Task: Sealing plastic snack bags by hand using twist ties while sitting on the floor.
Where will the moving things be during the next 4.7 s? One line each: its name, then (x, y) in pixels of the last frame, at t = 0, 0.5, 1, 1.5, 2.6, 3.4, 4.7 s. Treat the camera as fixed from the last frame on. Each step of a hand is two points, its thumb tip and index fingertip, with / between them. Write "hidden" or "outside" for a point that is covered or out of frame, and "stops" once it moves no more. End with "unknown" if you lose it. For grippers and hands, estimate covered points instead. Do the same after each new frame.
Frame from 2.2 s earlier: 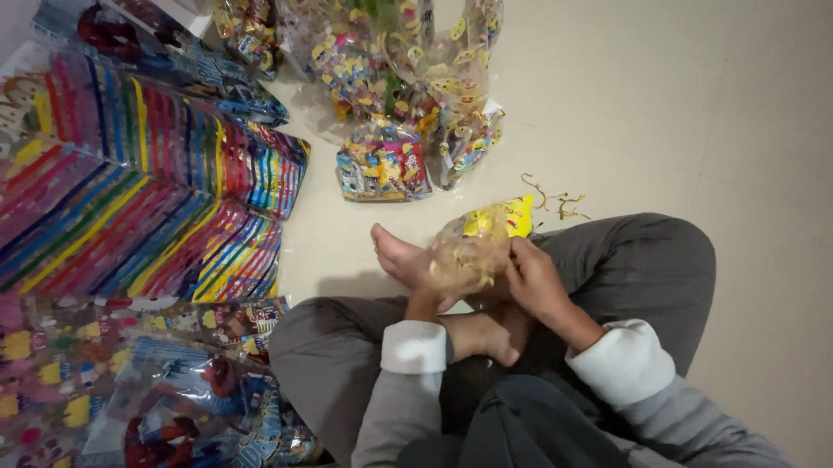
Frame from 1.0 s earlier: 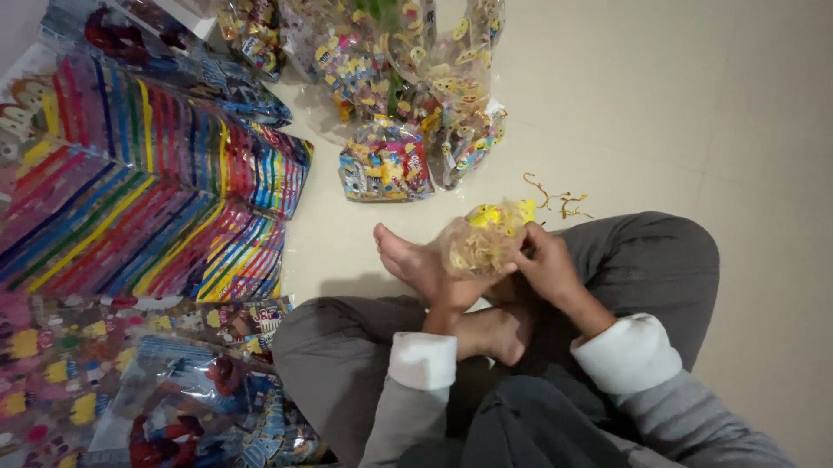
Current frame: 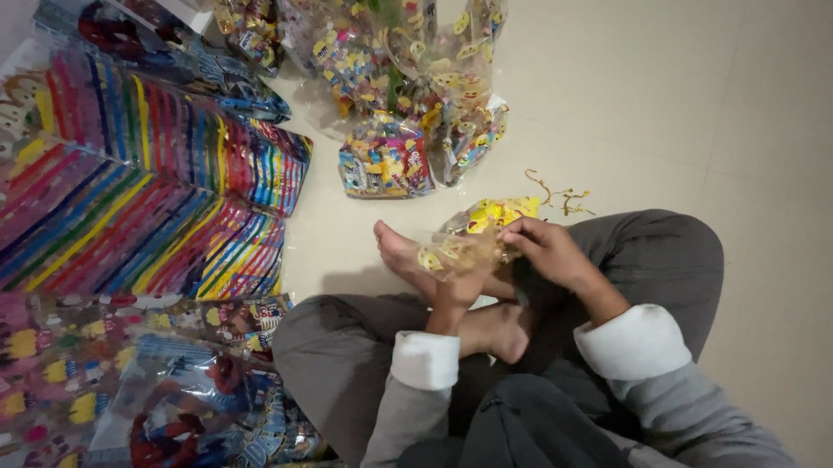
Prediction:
emoji-print bag with yellow snack: (479, 230) (484, 229) (497, 238) (483, 231) (496, 241) (505, 244) (519, 214)
left hand: (494, 259)/(489, 248) (503, 259)/(488, 244) (508, 312)/(506, 253) (505, 258)/(491, 247) (533, 272)/(526, 271) (505, 258)/(524, 243) (507, 252)/(506, 252)
right hand: (504, 243)/(502, 238) (504, 254)/(497, 249) (508, 253)/(513, 244) (512, 246)/(505, 239) (519, 241)/(527, 242) (529, 247)/(521, 239) (520, 250)/(521, 253)

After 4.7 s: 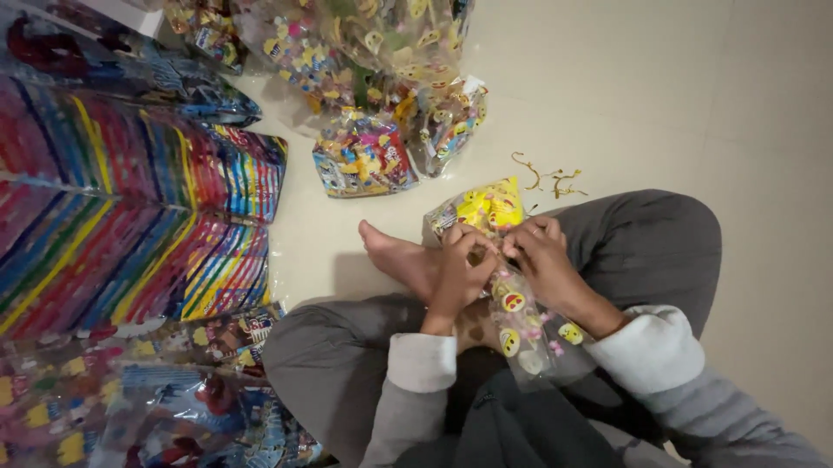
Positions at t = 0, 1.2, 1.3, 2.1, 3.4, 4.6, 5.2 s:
emoji-print bag with yellow snack: (495, 234) (540, 109) (572, 69) outside stops
cupcake-print bag with colorful snacks: (362, 152) (362, 152) (362, 152) (362, 152) (362, 156) (280, 127) (249, 81)
emoji-print bag with mixed snacks: (445, 120) (445, 120) (445, 120) (445, 120) (436, 123) (419, 82) (408, 53)
left hand: (493, 255)/(492, 254) (394, 236)/(392, 227) (396, 238)/(391, 230) (388, 229)/(388, 224) (391, 182)/(344, 146) (283, 151)/(207, 126) (254, 94)/(198, 91)
right hand: (507, 251)/(508, 254) (571, 114)/(577, 99) (596, 65)/(613, 60) (494, 53)/outside (418, 145)/(467, 96) (395, 140)/(445, 78) (380, 130)/(394, 86)

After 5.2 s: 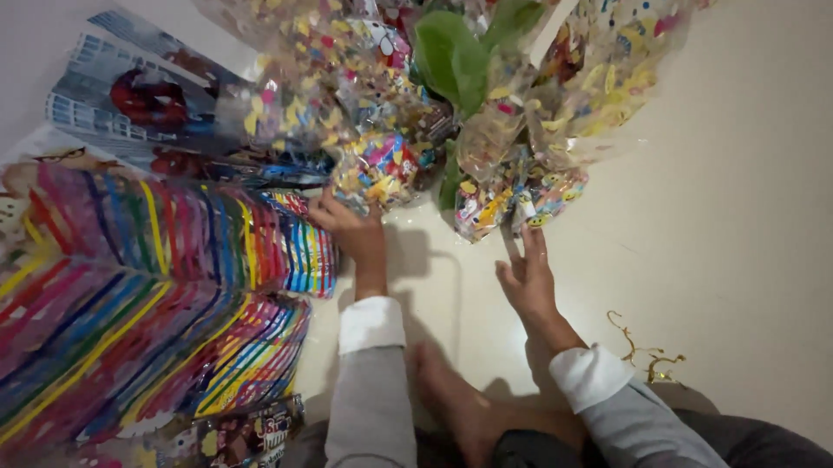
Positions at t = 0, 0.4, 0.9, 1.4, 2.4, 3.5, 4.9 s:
emoji-print bag with mixed snacks: (549, 192) (517, 201) stops
cupcake-print bag with blue snack: hidden hidden hidden outside outside outside (200, 371)
left hand: (381, 196)/(332, 186) (381, 238)/(332, 195) (301, 329)/(277, 326) (226, 380)/(173, 399) (178, 362)/(182, 360) outside (64, 365)/(56, 340)
right hand: (498, 262)/(525, 221) (516, 268)/(524, 237) (485, 354)/(487, 339) (437, 467)/(437, 420) (443, 466)/(443, 421) (442, 467)/(442, 424) outside/(446, 428)

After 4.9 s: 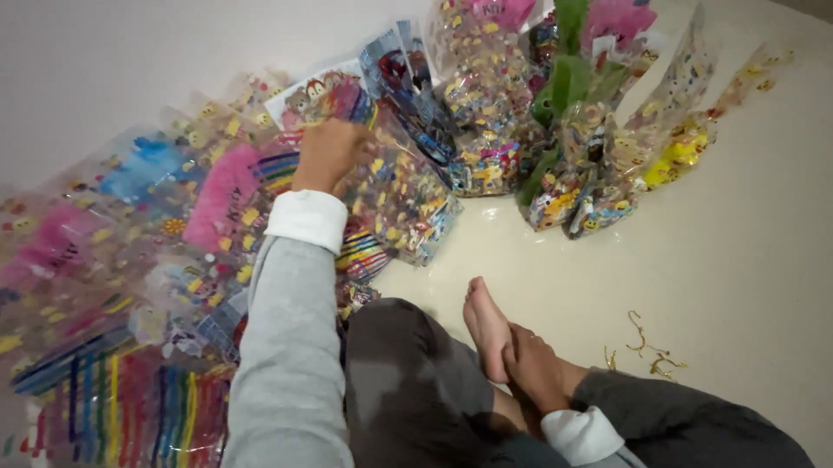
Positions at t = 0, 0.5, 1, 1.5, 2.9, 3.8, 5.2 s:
blue Spider-Man bag: (232, 328) (276, 347) (280, 337) (414, 204) (446, 179) stops
cupcake-print bag with brown snack: (334, 297) (334, 297) hidden hidden (278, 301) (603, 271) (553, 294)
left hand: (364, 146)/(363, 134) (237, 332)/(198, 331) (229, 346)/(213, 345) (387, 150)/(383, 133) (205, 273)/(194, 275) (587, 221)/(601, 215) (594, 301)/(535, 271)
right hand: (508, 346)/(512, 326) (504, 342)/(509, 328) (501, 349)/(504, 332) (505, 350)/(506, 331) (503, 348)/(505, 327) (653, 264)/(655, 233) (594, 298)/(608, 223)

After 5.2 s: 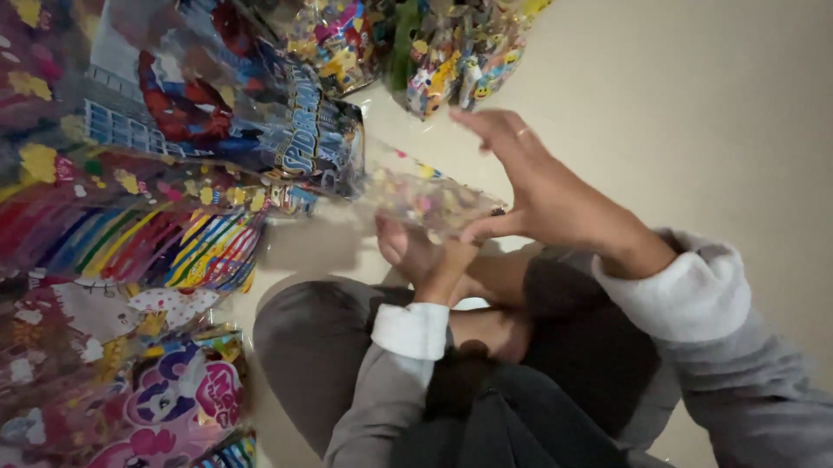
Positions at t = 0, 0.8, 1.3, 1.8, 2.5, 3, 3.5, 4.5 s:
cupcake-print bag with brown snack: (429, 205) (453, 198) (480, 230) (480, 234) (479, 201) (477, 199) (466, 202) (464, 208)
gold twist tie: hidden hidden hidden (594, 209) (603, 201) (557, 216) (503, 234) (500, 234)
left hand: (472, 216)/(395, 204) (443, 213)/(432, 192) (467, 212)/(429, 199) (471, 223)/(442, 206) (486, 226)/(467, 204) (492, 217)/(456, 198) (488, 223)/(468, 214) (483, 219)/(466, 206)
right hand: (469, 241)/(448, 127) (665, 128)/(665, 118) (607, 225)/(611, 226) (602, 212)/(608, 211) (603, 202)/(604, 202) (517, 238)/(528, 231) (506, 237)/(509, 235) (509, 237)/(502, 235)

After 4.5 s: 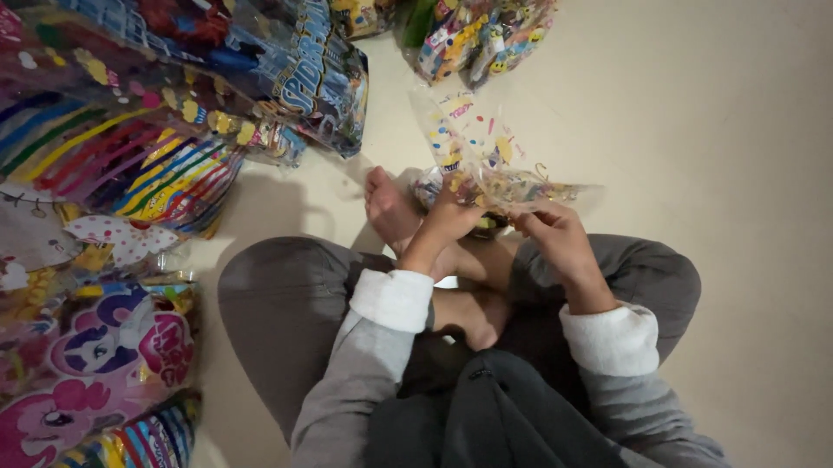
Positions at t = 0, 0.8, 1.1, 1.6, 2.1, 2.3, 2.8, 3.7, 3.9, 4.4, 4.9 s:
cupcake-print bag with brown snack: (479, 179) (474, 175) (484, 172) (485, 174) (493, 177) (494, 178) (491, 178) (485, 181) (485, 183) (479, 166) (526, 216)
gold twist tie: (510, 212) (507, 205) (510, 196) (513, 196) (517, 203) (519, 197) (517, 201) (524, 212) (529, 212) (544, 211) (650, 272)
left hand: (498, 194)/(481, 178) (496, 201)/(492, 183) (526, 196)/(488, 172) (527, 201)/(491, 176) (513, 211)/(495, 188) (532, 208)/(492, 182) (514, 201)/(498, 185) (502, 208)/(470, 182) (498, 206)/(471, 177) (503, 197)/(485, 165) (448, 214)/(454, 148)
right hand: (519, 216)/(512, 214) (510, 219)/(505, 214) (510, 208)/(512, 205) (513, 206)/(516, 202) (520, 207)/(527, 203) (522, 208)/(526, 206) (528, 210)/(526, 208) (516, 211)/(527, 217) (519, 210)/(520, 216) (554, 209)/(553, 209) (654, 277)/(635, 285)

